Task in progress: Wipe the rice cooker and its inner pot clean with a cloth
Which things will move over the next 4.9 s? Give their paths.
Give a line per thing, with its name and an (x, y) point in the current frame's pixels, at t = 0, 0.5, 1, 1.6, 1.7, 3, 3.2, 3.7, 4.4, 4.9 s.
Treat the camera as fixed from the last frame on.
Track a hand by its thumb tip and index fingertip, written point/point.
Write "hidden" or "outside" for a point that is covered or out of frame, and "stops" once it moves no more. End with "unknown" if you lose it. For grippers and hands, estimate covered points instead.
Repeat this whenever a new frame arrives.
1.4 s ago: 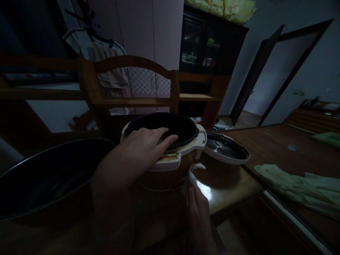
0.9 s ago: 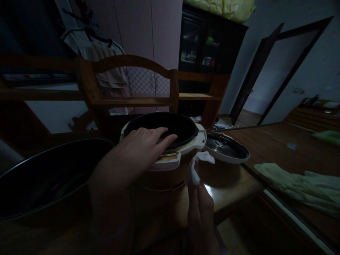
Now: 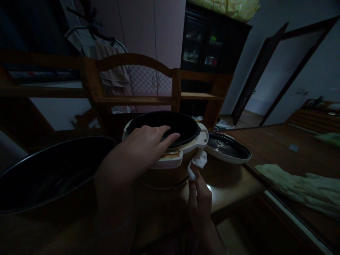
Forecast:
small white cloth: (197, 164) (196, 170) (194, 174) (198, 173) (199, 166) (194, 158) (195, 160) (196, 167) (197, 167) (201, 159)
right hand: (194, 182)/(191, 165) (192, 183)/(190, 170) (193, 184)/(188, 173) (200, 175)/(195, 170) (198, 174)/(193, 167) (194, 180)/(191, 161) (194, 181)/(191, 162) (193, 186)/(191, 170) (197, 177)/(196, 165) (200, 159)/(193, 156)

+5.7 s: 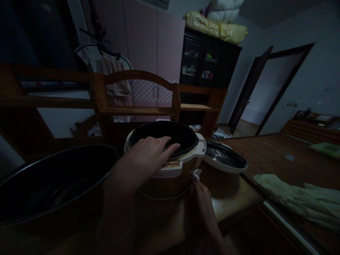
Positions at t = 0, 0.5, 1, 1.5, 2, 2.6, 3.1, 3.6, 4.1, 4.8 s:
small white cloth: (196, 175) (208, 181) (191, 172) (171, 196) (198, 178) (188, 189) (187, 200) (194, 181) (172, 204) (196, 179)
left hand: (169, 152)/(176, 144) (172, 150)/(175, 141) (171, 150)/(175, 141) (168, 151)/(174, 143) (173, 149)/(174, 141) (172, 149)/(172, 140) (171, 149)/(173, 139) (172, 148)/(173, 140) (161, 152)/(175, 143) (164, 151)/(173, 143)
right hand: (196, 180)/(190, 180) (210, 194)/(204, 178) (186, 195)/(184, 174) (166, 224)/(165, 202) (199, 190)/(198, 176) (183, 207)/(186, 188) (189, 235)/(192, 213) (193, 190)/(191, 180) (172, 228)/(173, 207) (195, 184)/(192, 174)

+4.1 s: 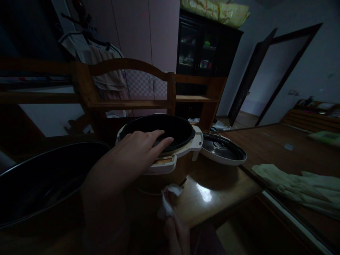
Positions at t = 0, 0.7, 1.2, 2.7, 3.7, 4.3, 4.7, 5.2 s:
small white cloth: (168, 199) (194, 172) (187, 182) (182, 173) (193, 179) (190, 170) (189, 177) (197, 166)
left hand: (154, 147)/(170, 137) (158, 146)/(168, 137) (165, 142)/(166, 132) (162, 146)/(170, 137) (165, 144)/(169, 136) (164, 146)/(170, 137) (160, 146)/(169, 138) (165, 144)/(169, 135)
right hand: (168, 223)/(169, 201) (192, 178)/(189, 168) (186, 204)/(185, 183) (179, 199)/(174, 177) (193, 202)/(189, 183) (184, 191)/(181, 172) (185, 197)/(182, 178) (195, 188)/(191, 168)

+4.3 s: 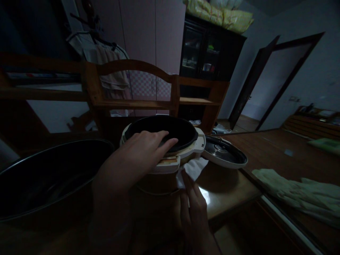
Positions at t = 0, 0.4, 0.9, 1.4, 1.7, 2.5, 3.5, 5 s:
small white cloth: (192, 171) (190, 178) (199, 167) (193, 169) (192, 175) (195, 183) (192, 172) (189, 161)
left hand: (168, 146)/(173, 138) (164, 146)/(173, 138) (169, 145)/(172, 136) (168, 145)/(171, 137) (169, 144)/(172, 136) (160, 147)/(173, 139) (159, 148)/(174, 140) (168, 145)/(172, 135)
right hand: (185, 192)/(183, 173) (186, 198)/(183, 179) (197, 189)/(193, 169) (189, 190)/(185, 172) (188, 195)/(182, 178) (199, 193)/(191, 183) (188, 192)/(180, 183) (184, 188)/(181, 167)

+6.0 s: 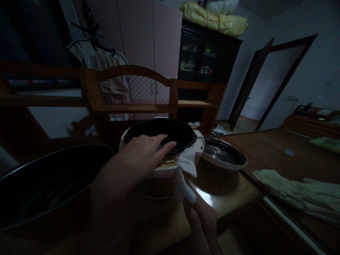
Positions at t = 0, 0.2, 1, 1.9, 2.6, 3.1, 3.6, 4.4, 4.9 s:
small white cloth: (185, 174) (190, 176) (188, 186) (159, 158) (192, 161) (166, 153) (183, 160) (163, 165) (180, 154)
left hand: (166, 149)/(171, 140) (166, 149)/(171, 139) (168, 147)/(171, 138) (167, 140)/(170, 140) (169, 136)/(172, 135) (168, 139)/(173, 135) (168, 139)/(172, 137) (166, 141)/(172, 137) (163, 142)/(173, 135)
right hand: (187, 215)/(187, 190) (193, 209)/(195, 186) (192, 212)/(177, 198) (171, 185)/(149, 176) (195, 186)/(180, 168) (177, 180)/(156, 169) (185, 183)/(166, 172) (167, 191)/(151, 182) (180, 179)/(161, 166)

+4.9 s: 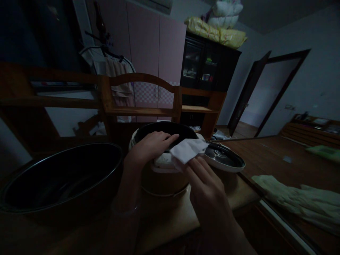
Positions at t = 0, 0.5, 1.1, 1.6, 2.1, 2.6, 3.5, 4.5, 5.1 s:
small white cloth: (186, 152) (175, 159) (166, 149) (173, 154) (156, 147) (164, 148) (161, 152) (153, 160) (181, 158)
left hand: (168, 143)/(177, 137) (167, 141)/(173, 137) (169, 136)/(168, 139) (168, 138)/(169, 138) (162, 143)/(165, 142) (166, 145)/(168, 147) (168, 139)/(169, 141) (169, 143)/(170, 140) (172, 139)/(171, 140)
right hand: (186, 172)/(170, 161) (180, 178)/(165, 171) (169, 171)/(158, 161) (177, 174)/(166, 165) (161, 166)/(151, 153) (174, 171)/(163, 158) (165, 167)/(156, 159) (165, 170)/(153, 158) (193, 178)/(180, 164)

